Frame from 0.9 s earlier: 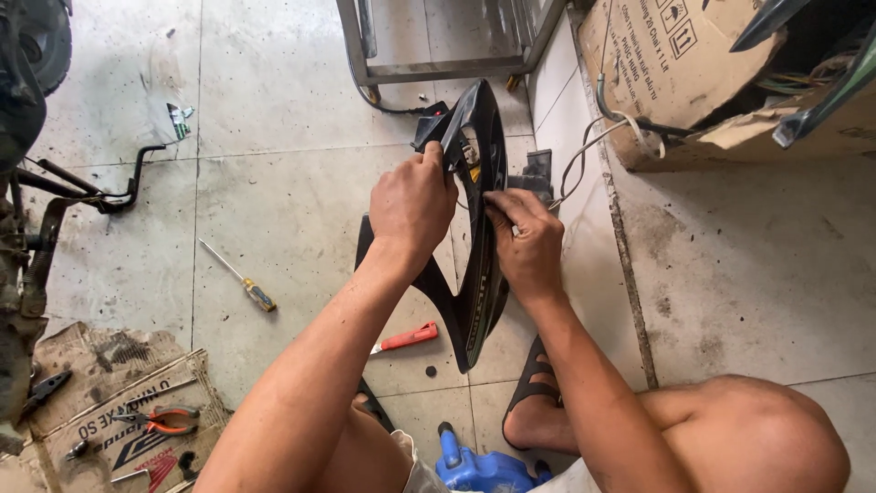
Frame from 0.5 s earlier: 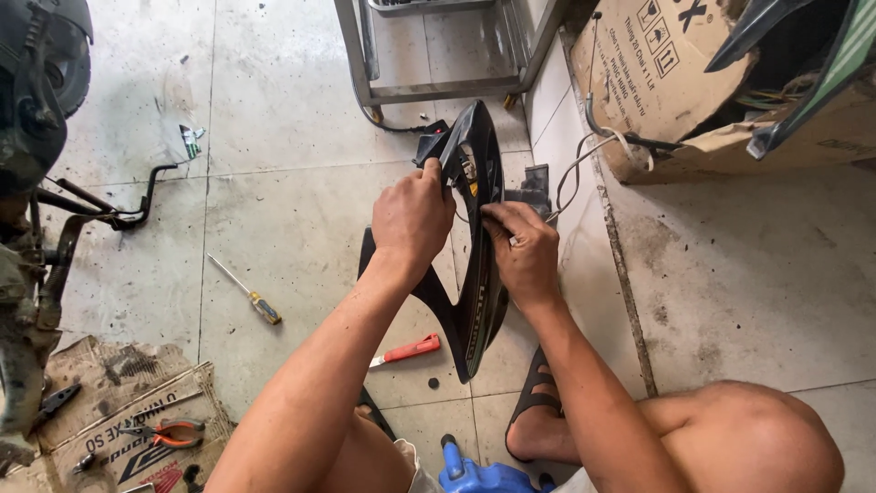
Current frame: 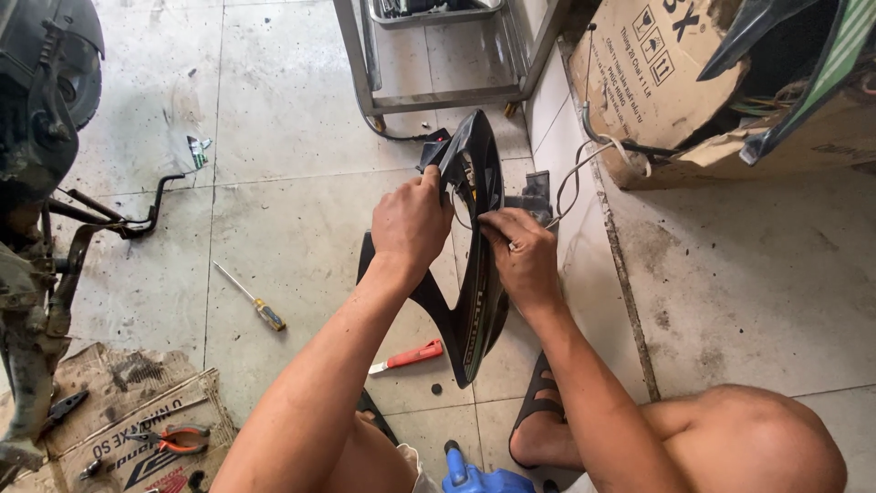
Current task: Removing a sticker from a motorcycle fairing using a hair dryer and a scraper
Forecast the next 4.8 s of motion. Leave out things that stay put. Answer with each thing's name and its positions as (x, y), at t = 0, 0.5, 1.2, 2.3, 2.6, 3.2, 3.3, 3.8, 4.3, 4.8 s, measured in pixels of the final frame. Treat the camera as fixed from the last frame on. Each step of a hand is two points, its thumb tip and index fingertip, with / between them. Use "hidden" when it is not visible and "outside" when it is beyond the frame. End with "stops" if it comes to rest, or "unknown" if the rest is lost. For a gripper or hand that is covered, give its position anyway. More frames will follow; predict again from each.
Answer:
left hand: (443, 200)/(430, 186) (443, 201)/(431, 181) (440, 197)/(430, 184) (442, 200)/(436, 177) (443, 199)/(437, 179) (446, 197)/(438, 179) (447, 197)/(438, 179) (450, 195)/(441, 178) (449, 197)/(446, 179) (450, 199)/(448, 181)
right hand: (483, 227)/(478, 224) (481, 225)/(477, 221) (482, 224)/(480, 216) (492, 228)/(492, 217) (491, 227)/(492, 217) (487, 222)/(491, 218) (486, 224)/(494, 222) (491, 222)/(490, 217) (499, 224)/(498, 217) (499, 229)/(499, 222)

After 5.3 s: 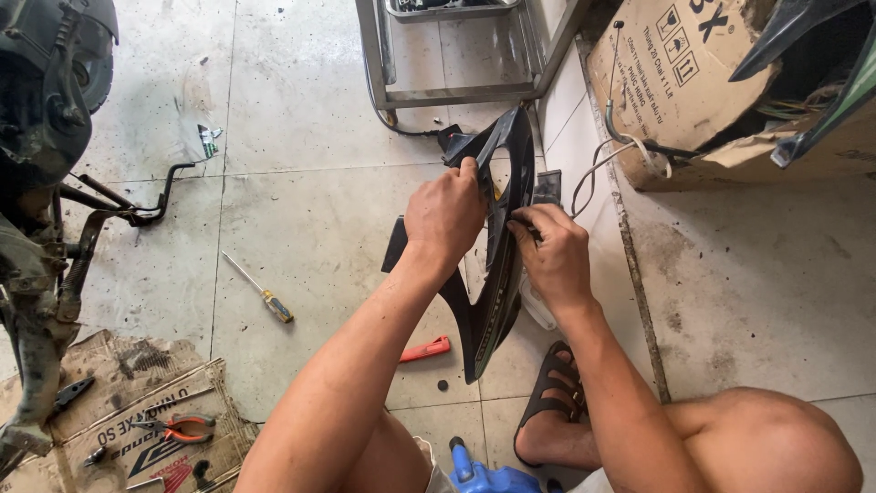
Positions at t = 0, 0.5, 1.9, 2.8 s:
left hand: (470, 193)/(463, 169) (469, 192)/(463, 172) (462, 192)/(457, 172) (453, 189)/(445, 174)

